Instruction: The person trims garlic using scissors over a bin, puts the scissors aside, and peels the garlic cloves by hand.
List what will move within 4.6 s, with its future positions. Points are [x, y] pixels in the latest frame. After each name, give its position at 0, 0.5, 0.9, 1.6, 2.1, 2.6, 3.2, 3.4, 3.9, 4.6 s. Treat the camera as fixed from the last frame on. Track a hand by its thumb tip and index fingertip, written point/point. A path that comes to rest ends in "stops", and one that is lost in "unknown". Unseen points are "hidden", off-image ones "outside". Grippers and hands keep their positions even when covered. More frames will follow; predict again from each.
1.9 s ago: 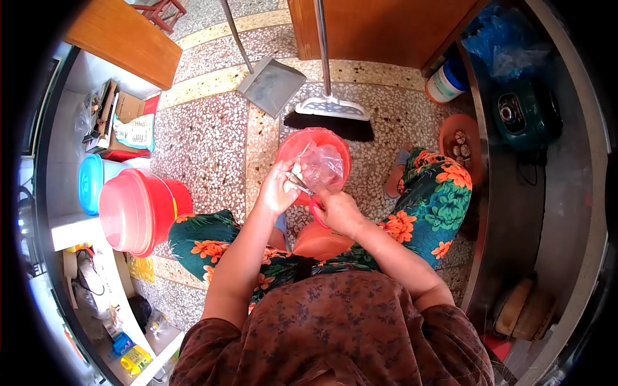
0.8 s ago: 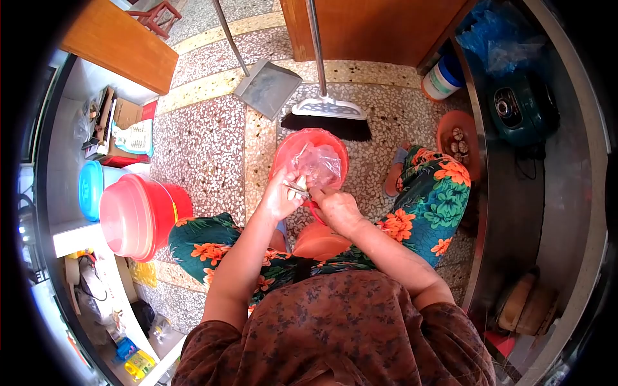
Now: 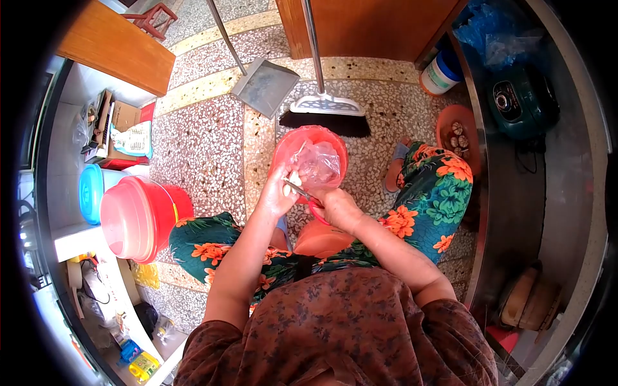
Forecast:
red-handled scissors: [309, 197] [311, 194] [312, 192] [313, 189] [309, 188] [306, 186] [308, 188] [309, 187] [316, 183] [327, 176]
left hand: [282, 163]/[295, 170] [279, 162]/[295, 165] [283, 165]/[305, 169] [285, 166]/[295, 172] [289, 170]/[293, 173] [295, 173]/[297, 175] [293, 172]/[295, 175] [294, 172]/[296, 174] [294, 170]/[296, 171] [288, 161]/[291, 161]
right hand: [316, 207]/[313, 196] [312, 206]/[314, 188] [311, 204]/[320, 194] [310, 200]/[321, 191] [312, 199]/[317, 188] [307, 196]/[312, 187] [307, 193]/[313, 189] [305, 192]/[313, 186] [311, 187]/[319, 179] [329, 188]/[331, 170]

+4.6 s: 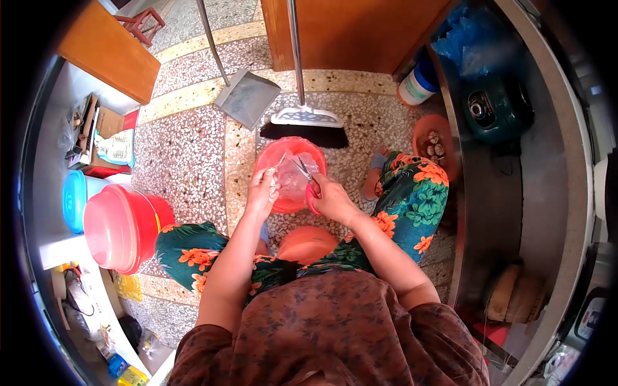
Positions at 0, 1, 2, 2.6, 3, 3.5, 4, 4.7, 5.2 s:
red-handled scissors: [310, 183] [467, 179] hidden [475, 198] stops
handful of garlic cloves: [272, 181] [277, 188] [284, 192] [273, 184] [278, 184] [274, 185] [278, 183] [277, 184] [266, 186]
left hand: [271, 170]/[274, 170] [272, 170]/[275, 172] [280, 175]/[289, 175] [270, 176]/[273, 172] [276, 177]/[279, 173] [288, 182]/[285, 168] [285, 178]/[284, 174] [274, 175]/[277, 172] [260, 170]/[265, 167]
right hand: [311, 196]/[313, 179] [475, 190]/[474, 177] [470, 178]/[472, 168] [280, 184]/[282, 175] [290, 174]/[291, 172] [292, 171]/[291, 176] [289, 173]/[288, 179] [293, 169]/[291, 176] [294, 172]/[296, 174]

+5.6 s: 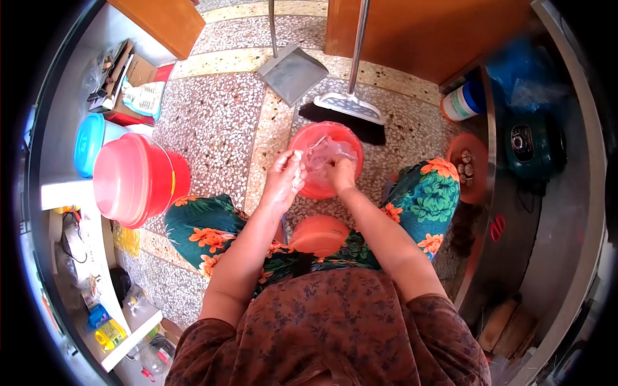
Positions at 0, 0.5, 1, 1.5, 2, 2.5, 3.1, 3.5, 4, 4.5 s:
handful of garlic cloves: [297, 166] [303, 169] [304, 168] [310, 169] [314, 168] [315, 167] [314, 165] [313, 166] [310, 166] [308, 167]
left hand: [297, 156]/[300, 153] [302, 159]/[304, 158] [303, 159]/[306, 159] [310, 157]/[317, 154] [318, 163]/[322, 156] [317, 163]/[320, 155] [318, 165]/[319, 157] [312, 159]/[320, 153] [308, 157]/[317, 153] [300, 152]/[314, 150]

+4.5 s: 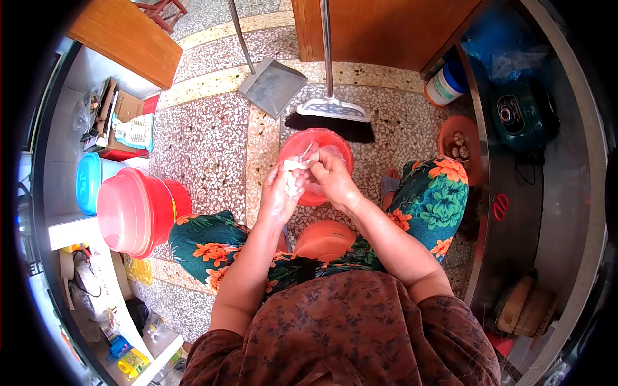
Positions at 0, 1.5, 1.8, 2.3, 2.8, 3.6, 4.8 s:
handful of garlic cloves: [293, 177] [281, 175] [282, 173] [286, 171] [305, 176] [295, 178] [278, 172]
left hand: [283, 163]/[297, 159] [273, 165]/[285, 160] [273, 164]/[284, 159] [280, 163]/[291, 157] [301, 172]/[308, 166] [301, 177]/[299, 176] [277, 162]/[282, 162]
right hand: [309, 162]/[304, 165] [317, 169]/[319, 167] [317, 171]/[319, 166] [310, 155]/[307, 161] [315, 173]/[317, 173] [307, 172]/[308, 175] [321, 164]/[321, 163]

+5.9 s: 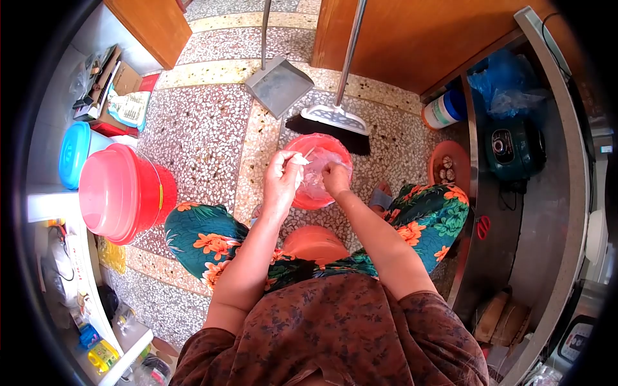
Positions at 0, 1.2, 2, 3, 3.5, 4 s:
handful of garlic cloves: [297, 166] [311, 169] [310, 167] [297, 166] stops
left hand: [296, 158]/[300, 156] [310, 167]/[313, 159] [312, 167]/[310, 160] [295, 156]/[298, 153] stops

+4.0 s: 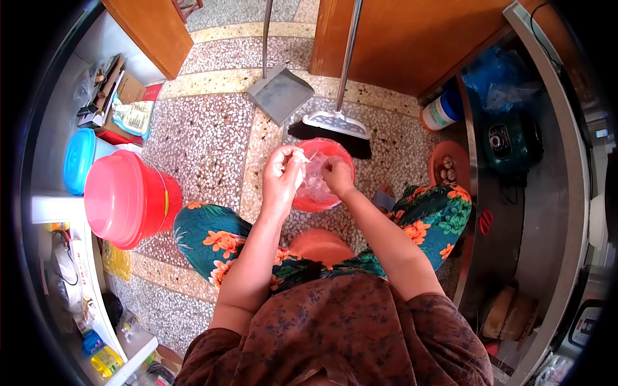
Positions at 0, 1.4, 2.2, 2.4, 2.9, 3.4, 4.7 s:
handful of garlic cloves: [299, 163] [314, 167] [306, 166] [306, 166] [304, 167] [318, 170] [326, 176]
left hand: [298, 155]/[300, 152] [312, 162]/[316, 160] [304, 157]/[311, 154] [303, 158]/[308, 154] [304, 162]/[310, 158] [319, 167]/[323, 157] [324, 184]/[327, 169]
right hand: [324, 169]/[325, 169] [326, 170]/[330, 169] [325, 168]/[328, 164] [322, 174]/[321, 171] [321, 159]/[317, 163] [323, 171]/[325, 172] [331, 178]/[332, 182]

